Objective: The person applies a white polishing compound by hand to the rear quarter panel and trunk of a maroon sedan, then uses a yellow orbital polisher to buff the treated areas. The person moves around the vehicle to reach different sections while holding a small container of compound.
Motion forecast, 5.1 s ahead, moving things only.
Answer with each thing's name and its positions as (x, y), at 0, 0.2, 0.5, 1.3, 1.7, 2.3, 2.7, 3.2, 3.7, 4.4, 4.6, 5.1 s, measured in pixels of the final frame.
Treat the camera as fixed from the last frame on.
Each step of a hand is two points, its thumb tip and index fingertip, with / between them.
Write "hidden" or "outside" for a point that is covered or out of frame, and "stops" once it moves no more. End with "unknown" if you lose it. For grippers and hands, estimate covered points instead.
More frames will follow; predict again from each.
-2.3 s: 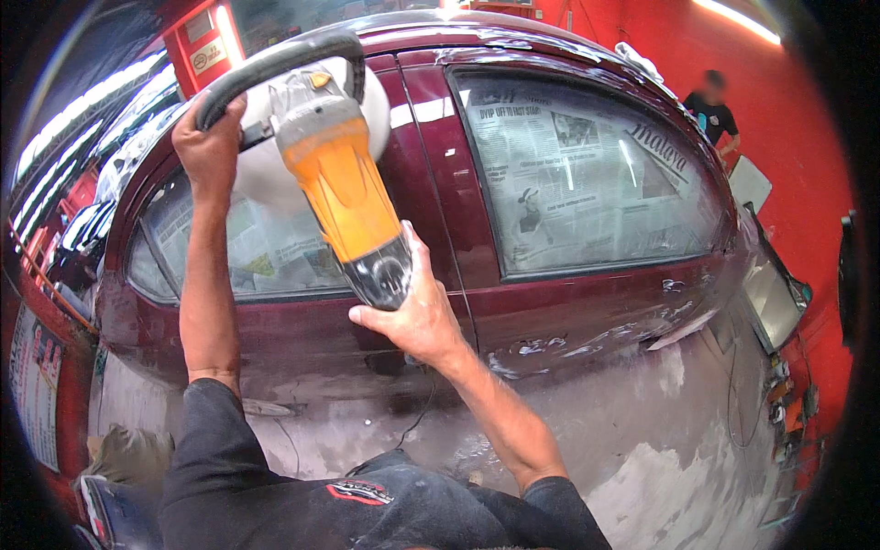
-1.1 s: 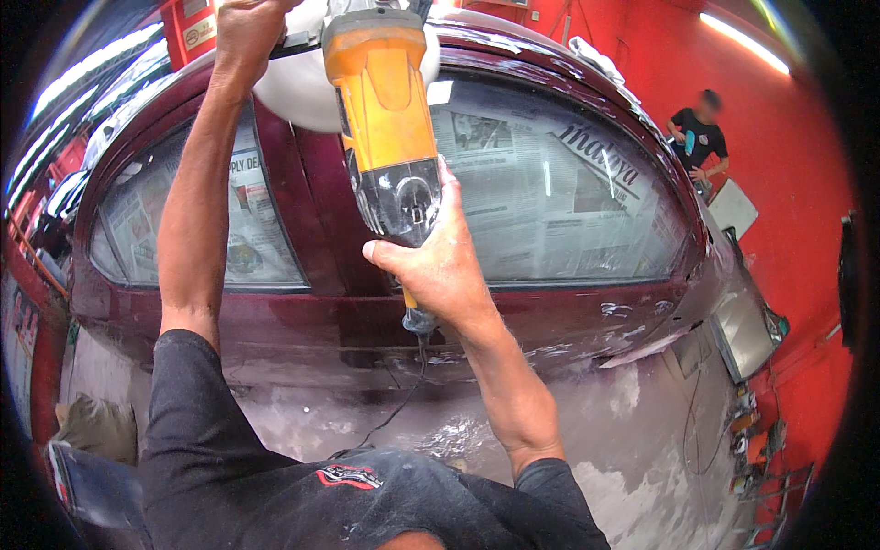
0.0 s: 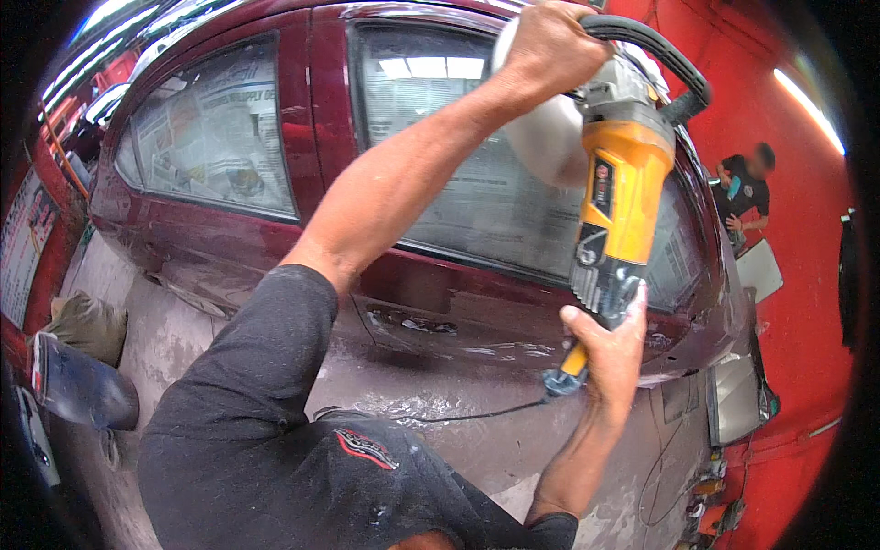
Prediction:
yellow electric polisher: (626, 151) (589, 117) (421, 66) (452, 14) (622, 83) (693, 210) (704, 275) (707, 329) (685, 342) (688, 320) (701, 294) (722, 305)
left hand: (592, 41)/(575, 54) (541, 9)/(531, 27) outside outside outside (704, 97)/(702, 98) (726, 200)/(720, 194) (727, 289)/(726, 282) (716, 316)/(716, 316) (712, 282)/(722, 270) (726, 237)/(725, 226) (742, 261)/(742, 254)
right hand: (568, 308)/(612, 271) (556, 301)/(602, 246) (432, 258)/(487, 172) (452, 173)/(512, 103) (600, 240)/(624, 178) (643, 305)/(676, 263) (654, 357)/(679, 322) (661, 389)/(674, 370) (634, 391)/(646, 376) (638, 380)/(662, 356) (661, 371)/(679, 336) (697, 379)/(697, 346)

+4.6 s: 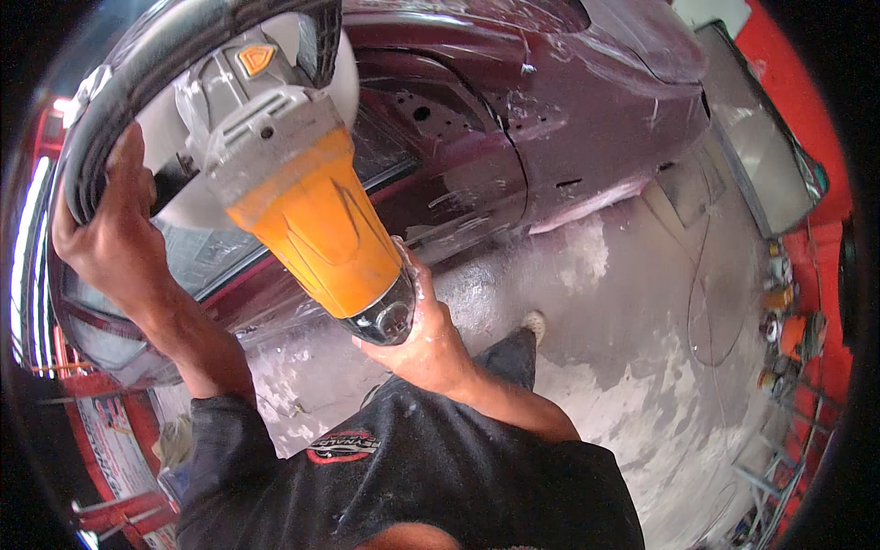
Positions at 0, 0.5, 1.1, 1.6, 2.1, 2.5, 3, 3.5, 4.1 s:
yellow electric polisher: (291, 186) (477, 96) (504, 89) (485, 104) (555, 89) (558, 119) (388, 71) (295, 53) (434, 72)
left hand: (138, 131)/(128, 118) outside outside outside outside (463, 39)/(454, 26) (207, 67)/(199, 67) (128, 76)/(128, 79) (300, 37)/(271, 35)
right hand: (361, 339)/(406, 237) (499, 314)/(519, 206) (539, 300)/(543, 197) (533, 312)/(534, 204) (577, 283)/(583, 188) (600, 292)/(600, 208) (522, 267)/(502, 153) (469, 233)/(449, 107) (547, 273)/(541, 172)

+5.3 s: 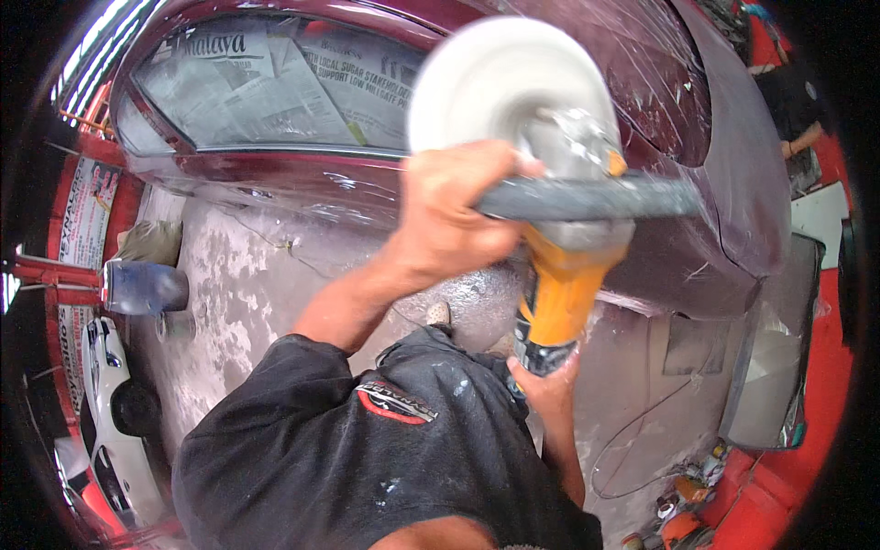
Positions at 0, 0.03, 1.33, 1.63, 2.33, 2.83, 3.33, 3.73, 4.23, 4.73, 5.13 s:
yellow electric polisher: (575, 234) (563, 228) (455, 206) (402, 187) (526, 263) (497, 254) (525, 239) (453, 171) (586, 218) (606, 183) (545, 117)
left hand: (526, 189)/(519, 171) (497, 175)/(489, 153) (374, 165)/(353, 180) (298, 155)/(283, 187) (524, 243)/(489, 259) (512, 247)/(478, 263) (520, 212)/(486, 228) (343, 105)/(320, 92) (572, 145)/(561, 127) (561, 87)/(554, 54) (478, 34)/(470, 18)
right hand: (509, 363)/(562, 315) (502, 352)/(555, 303) (431, 297)/(482, 250) (414, 283)/(460, 227) (455, 329)/(508, 300) (430, 307)/(476, 280) (432, 307)/(480, 276) (434, 296)/(490, 240) (491, 331)/(546, 294) (519, 336)/(573, 280) (495, 313)/(543, 250)

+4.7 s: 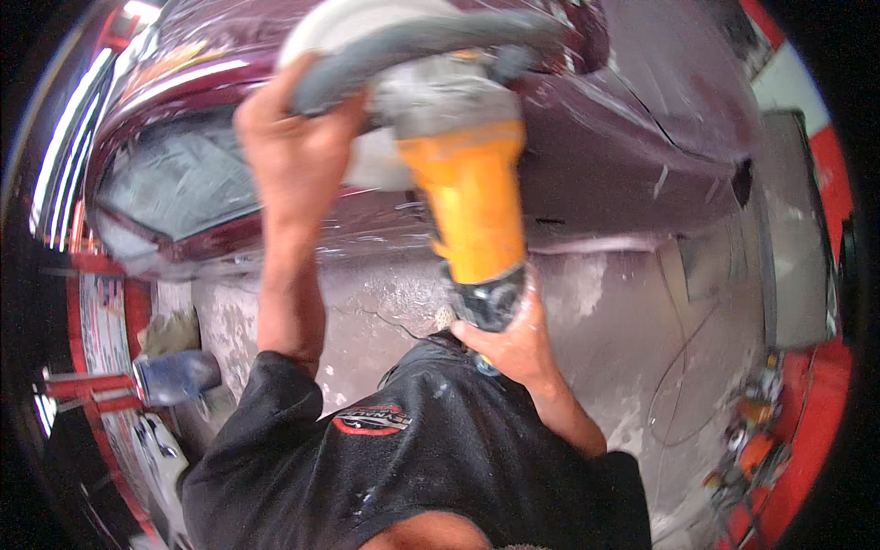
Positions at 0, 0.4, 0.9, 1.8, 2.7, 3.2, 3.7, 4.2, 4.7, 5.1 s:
yellow electric polisher: (461, 144) (355, 119) (122, 161) (360, 206) (141, 207) (217, 209) (273, 215) (155, 202) (256, 222) (304, 216)
left hand: (350, 87)/(330, 64) (260, 92)/(247, 85) (64, 170)/(68, 177) (268, 174)/(254, 178) (94, 205)/(90, 202) (157, 185)/(146, 179) (198, 180)/(191, 198) (110, 196)/(98, 193) (185, 187)/(175, 197) (229, 194)/(214, 194)
right hand: (452, 325)/(497, 252) (411, 310)/(443, 234) (191, 235)/(190, 159) (387, 327)/(424, 281) (206, 275)/(205, 214) (274, 319)/(303, 271) (325, 343)/(372, 300) (223, 291)/(225, 226) (304, 323)/(334, 283) (342, 337)/(393, 298)

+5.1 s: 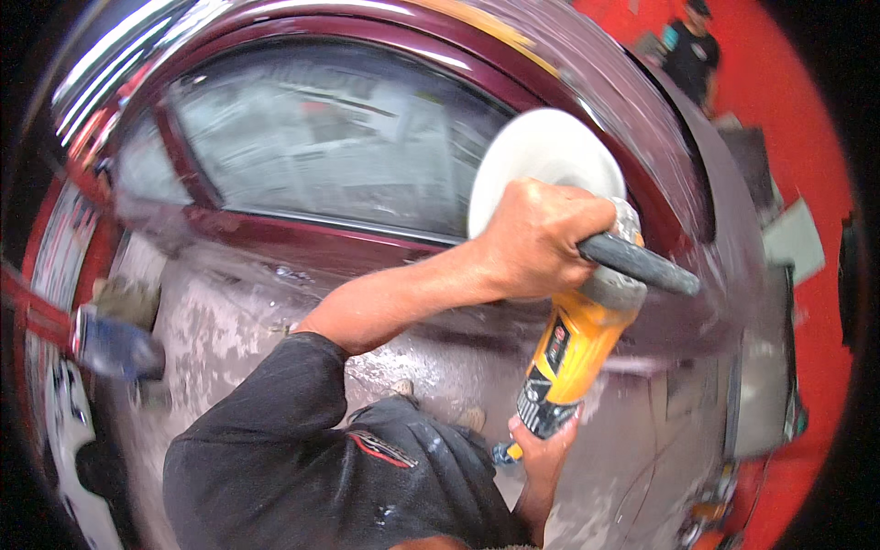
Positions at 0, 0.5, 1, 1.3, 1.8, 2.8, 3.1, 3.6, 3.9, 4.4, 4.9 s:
yellow electric polisher: (594, 296) (312, 111) (196, 63) (257, 51) (557, 135) (201, 11) (168, 36) (155, 67) (161, 76) (265, 74) (194, 78)
left hand: (598, 243)/(593, 232) (207, 44)/(201, 37) (130, 34)/(130, 35) outside outside outside (166, 29)/(168, 27) (115, 77)/(120, 77) (128, 71)/(131, 70) (249, 32)/(252, 29) (166, 52)/(169, 52)
right hand: (513, 421)/(563, 387) (373, 331)/(425, 234) (240, 232)/(290, 131) (284, 269)/(350, 168) (475, 371)/(553, 296) (199, 78)/(246, 35) (167, 74)/(184, 50) (158, 85)/(164, 77) (179, 127)/(193, 87) (267, 211)/(300, 161) (231, 196)/(250, 135)

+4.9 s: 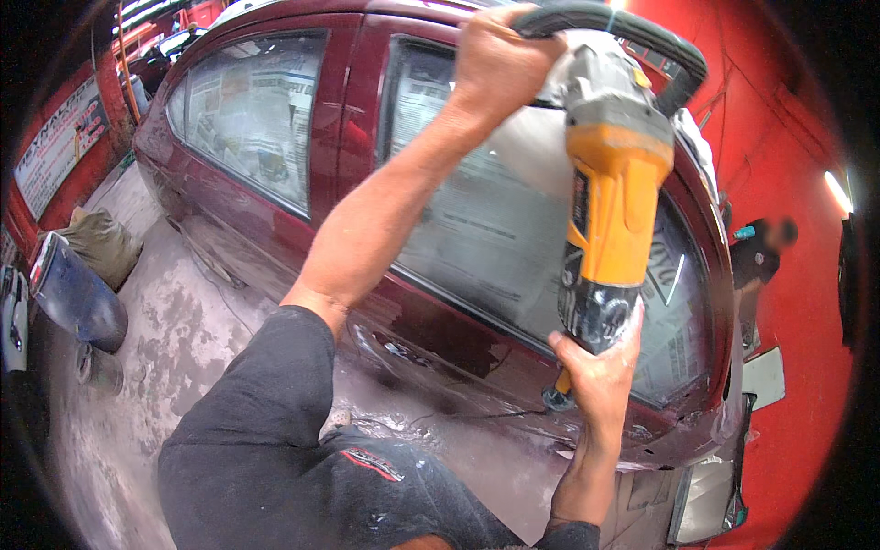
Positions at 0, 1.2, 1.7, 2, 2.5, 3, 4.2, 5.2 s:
yellow electric polisher: (619, 158) (499, 149) (673, 294) (693, 304) (637, 168) (311, 34) (373, 2) outside
left hand: (560, 38)/(555, 39) (432, 10)/(420, 18) (675, 163)/(681, 154) (705, 201)/(702, 191) outside outside outside outside
right hand: (559, 335)/(612, 281) (442, 341)/(522, 272) (567, 431)/(625, 389) (593, 451)/(641, 417) (572, 426)/(647, 344) (346, 261)/(429, 142) (322, 296)/(436, 174) (410, 248)/(523, 159)

